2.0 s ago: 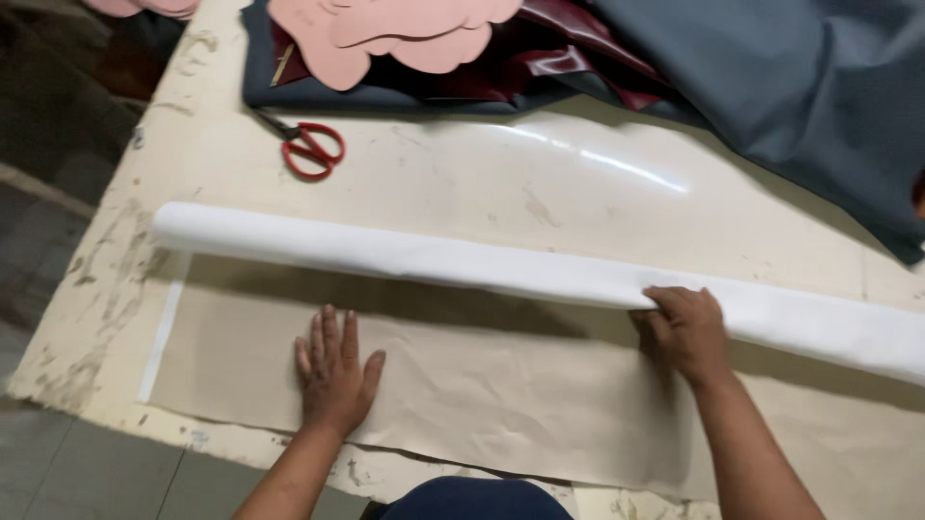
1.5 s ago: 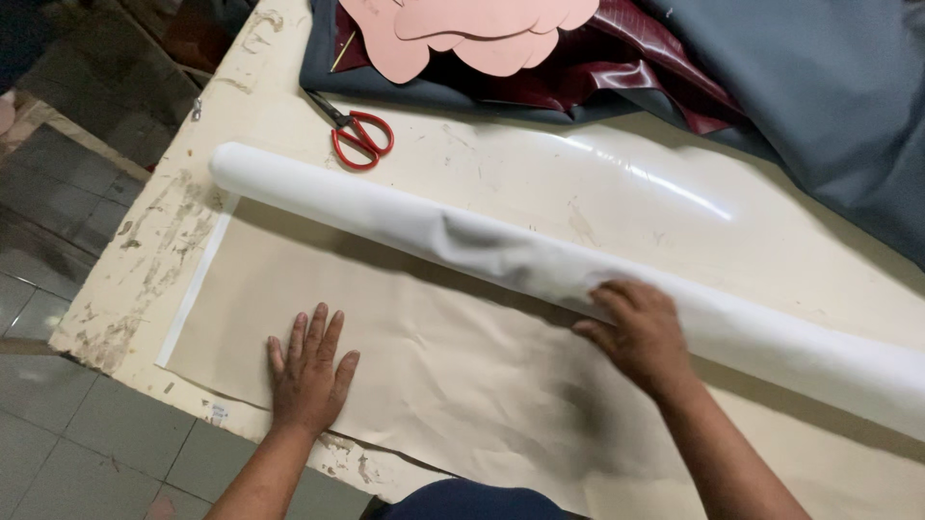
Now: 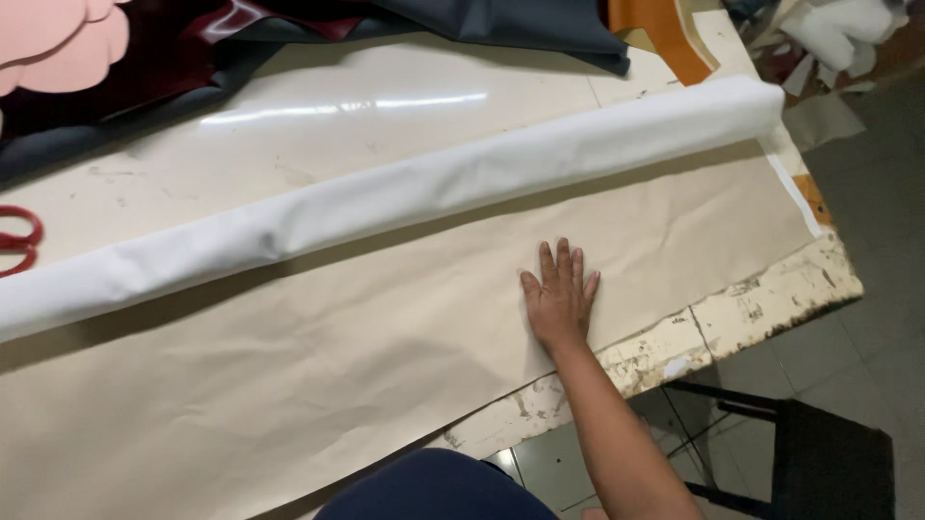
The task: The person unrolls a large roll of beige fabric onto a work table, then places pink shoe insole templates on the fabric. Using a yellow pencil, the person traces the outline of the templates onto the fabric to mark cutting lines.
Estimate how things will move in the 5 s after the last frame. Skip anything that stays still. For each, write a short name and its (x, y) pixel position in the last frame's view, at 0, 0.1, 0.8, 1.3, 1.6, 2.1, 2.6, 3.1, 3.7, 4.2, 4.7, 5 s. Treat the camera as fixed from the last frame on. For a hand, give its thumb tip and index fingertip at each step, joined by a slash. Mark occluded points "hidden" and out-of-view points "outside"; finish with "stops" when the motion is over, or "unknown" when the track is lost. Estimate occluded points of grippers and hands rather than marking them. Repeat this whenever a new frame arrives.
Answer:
roll of beige fabric: (405, 274) (367, 296) (152, 390) (73, 392) (99, 342) (71, 300) outside outside stops
stack of pink insole templates: (55, 40) (55, 40) (55, 40) (55, 40) (55, 40) (55, 40) (55, 40) (151, 3) (256, 32) (321, 15) (324, 214) (341, 230)
right hand: (523, 275)/(545, 243) (511, 282)/(534, 248) (462, 279)/(488, 242) (430, 296)/(427, 262) (304, 274)/(270, 227) (272, 174)/(273, 133) (196, 122)/(212, 114) (229, 29)/(253, 41) (313, 49)/(323, 38) (397, 14)/outside (336, 290)/(313, 277) (393, 258)/(397, 240)

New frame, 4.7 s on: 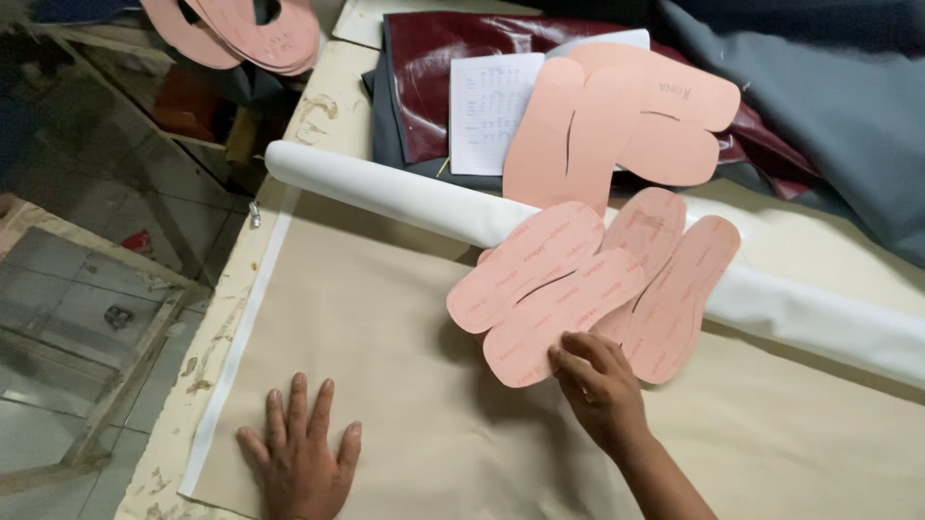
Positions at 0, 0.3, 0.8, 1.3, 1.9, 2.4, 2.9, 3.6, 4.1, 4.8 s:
pink double insole template: (669, 113) (669, 113) (669, 113) (669, 122) (493, 394) (482, 427) (482, 427) (449, 408) (431, 411) (402, 412)
yellow pencil: (441, 169) (441, 169) (441, 169) (441, 169) (441, 169) (453, 179) (498, 191) (567, 443) (537, 466) (519, 461)
left hand: (355, 429)/(324, 384) (353, 437)/(323, 390) (354, 435)/(324, 389) (356, 439)/(325, 399) (356, 435)/(324, 389) (369, 439)/(337, 396) (375, 436)/(343, 392) outside/(376, 513) outside (321, 433)/(319, 399)
right hand: (565, 365)/(557, 345) (613, 358)/(621, 343) (695, 314)/(738, 313) (716, 163)/(719, 171) (464, 475)/(460, 431) (462, 178)/(449, 177) (522, 163)/(522, 159) (540, 438)/(560, 438) (516, 462)/(540, 450) (502, 461)/(523, 431)

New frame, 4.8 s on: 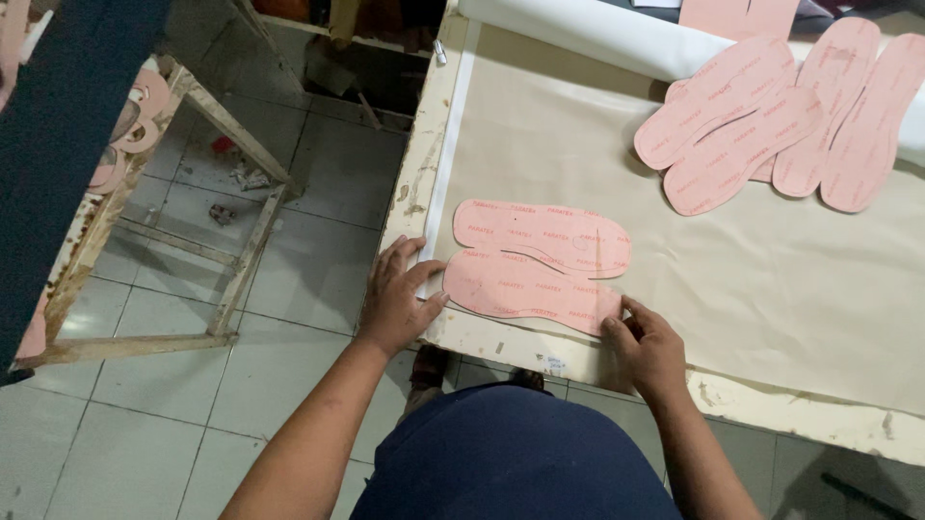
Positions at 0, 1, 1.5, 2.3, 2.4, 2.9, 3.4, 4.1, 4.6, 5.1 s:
yellow pencil: (630, 321) (632, 328) (630, 330) (629, 330) (629, 330) (625, 330) (575, 315) (494, 292) (477, 289) (517, 246)
left hand: (445, 297)/(440, 268) (442, 294)/(441, 264) (442, 293)/(430, 266) (442, 298)/(440, 274) (442, 298)/(440, 274) (454, 292)/(468, 286) (527, 336)/(534, 296) (538, 358)/(543, 327) (547, 359)/(547, 339) (550, 366)/(558, 314)
right hand: (609, 324)/(626, 300) (613, 338)/(618, 307) (612, 338)/(619, 308) (612, 340)/(619, 309) (611, 340)/(618, 310) (607, 338)/(616, 310) (615, 306)/(616, 281) (489, 294)/(487, 289) (477, 296)/(475, 294) (506, 247)/(505, 245)

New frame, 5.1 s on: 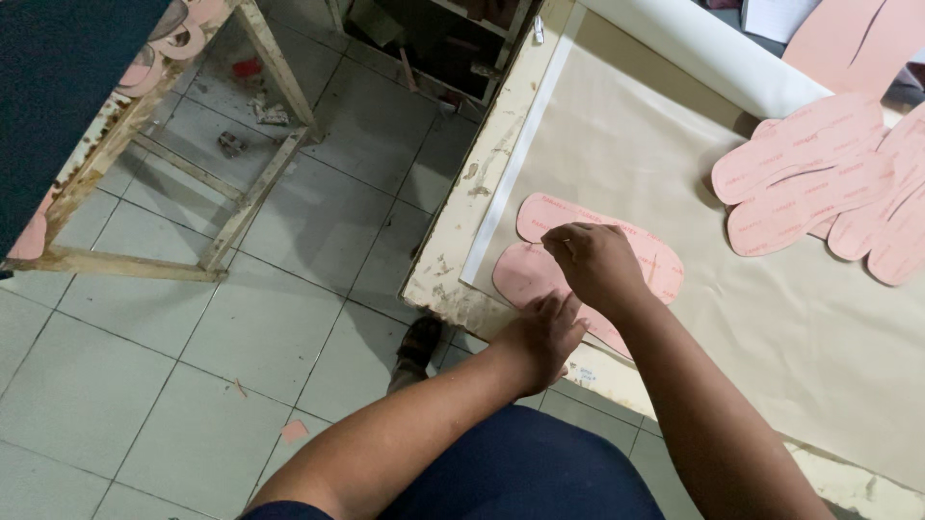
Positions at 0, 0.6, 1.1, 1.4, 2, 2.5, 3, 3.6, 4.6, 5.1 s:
pink double insole template: (593, 272) (580, 272) (573, 271) (572, 269) (578, 269) (580, 272) (586, 276) (586, 271) (573, 273) (711, 347)
yellow pencil: (564, 246) (559, 194) (694, 254) (681, 307) (670, 359) (610, 348) (515, 312) (589, 273) (671, 337) (801, 429)
left hand: (565, 370)/(584, 320) (557, 370)/(579, 319) (547, 366)/(571, 313) (546, 365)/(570, 313) (555, 352)/(575, 316) (585, 294)/(566, 303) (580, 262)/(571, 291) (552, 317)/(565, 303) (543, 326)/(556, 302) (519, 299)/(523, 255)
right hand: (549, 244)/(546, 241) (550, 192)/(550, 189) (679, 248)/(679, 248) (672, 295)/(673, 291) (658, 349)/(661, 344) (599, 345)/(599, 337) (506, 310)/(501, 300) (595, 276)/(589, 269) (661, 333)/(651, 330) (765, 409)/(765, 415)

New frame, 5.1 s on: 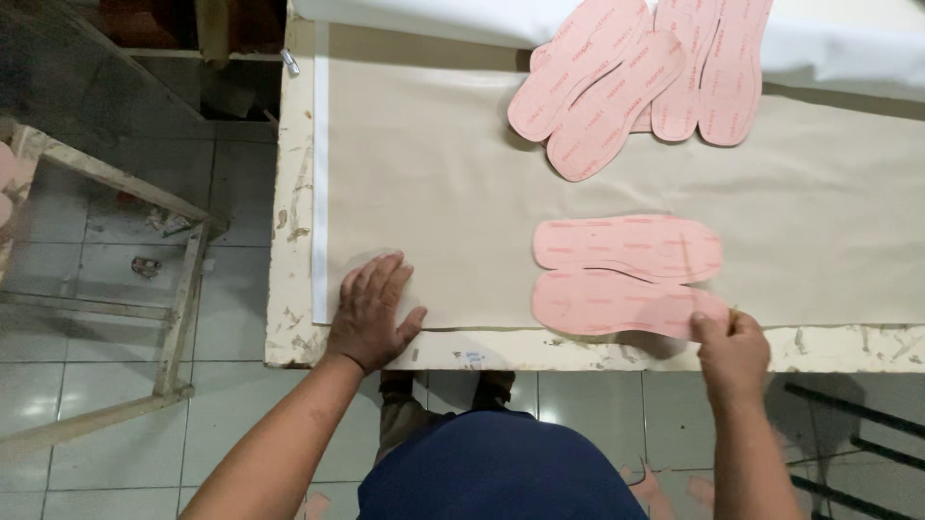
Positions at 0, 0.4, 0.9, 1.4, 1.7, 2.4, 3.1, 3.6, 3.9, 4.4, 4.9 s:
pink double insole template: (629, 274) (604, 255) (599, 257) stops
yellow pencil: (733, 318) (702, 291) (696, 290) (703, 290) (698, 290) (700, 293) (704, 297) (704, 298) (705, 301) (704, 300) (698, 306)
left hand: (419, 312)/(405, 269) (394, 302)/(381, 266) (459, 304)/(453, 269) (517, 310)/(505, 275) (509, 304)/(488, 275) (507, 305)/(504, 278) (506, 304)/(484, 278) (508, 305)/(502, 280) (509, 307)/(505, 282) (508, 306)/(504, 282) (535, 310)/(542, 300)
right hand: (694, 313)/(700, 318) (677, 295)/(697, 289) (668, 295)/(685, 289) (676, 298)/(689, 292) (676, 297)/(681, 293) (675, 300)/(680, 302) (678, 302)/(681, 296) (678, 302)/(681, 296) (678, 304)/(681, 297) stops

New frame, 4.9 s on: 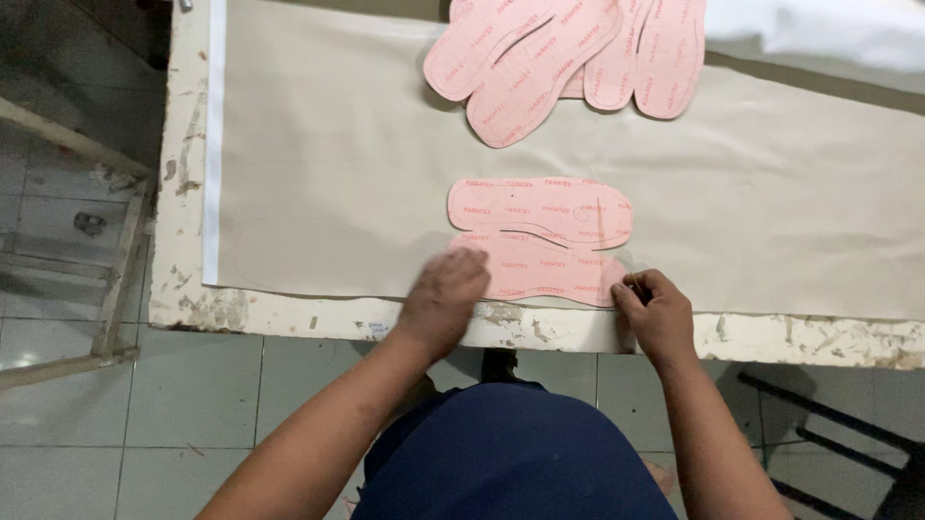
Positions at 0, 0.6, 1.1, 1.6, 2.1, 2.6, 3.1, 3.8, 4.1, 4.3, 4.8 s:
yellow pencil: (642, 289) (465, 243) (505, 221) (465, 213) (535, 169) (657, 223) (640, 264) (566, 308) (497, 303) (473, 294) (582, 255)
left hand: (474, 287)/(483, 276) (510, 312)/(517, 282) (513, 309)/(527, 284) (513, 314)/(528, 285) (507, 313)/(524, 280) (502, 313)/(523, 280) (497, 313)/(521, 283) (523, 288)/(525, 288) (529, 248)/(519, 274) (526, 242)/(521, 269) (496, 295)/(512, 275)
right hand: (618, 289)/(626, 287) (461, 248)/(463, 245) (490, 223)/(494, 220) (461, 217)/(465, 218) (521, 172)/(524, 169) (643, 218)/(643, 215) (627, 261)/(625, 257) (557, 312)/(556, 301) (495, 314)/(491, 305) (468, 304)/(460, 289) (563, 262)/(559, 256)

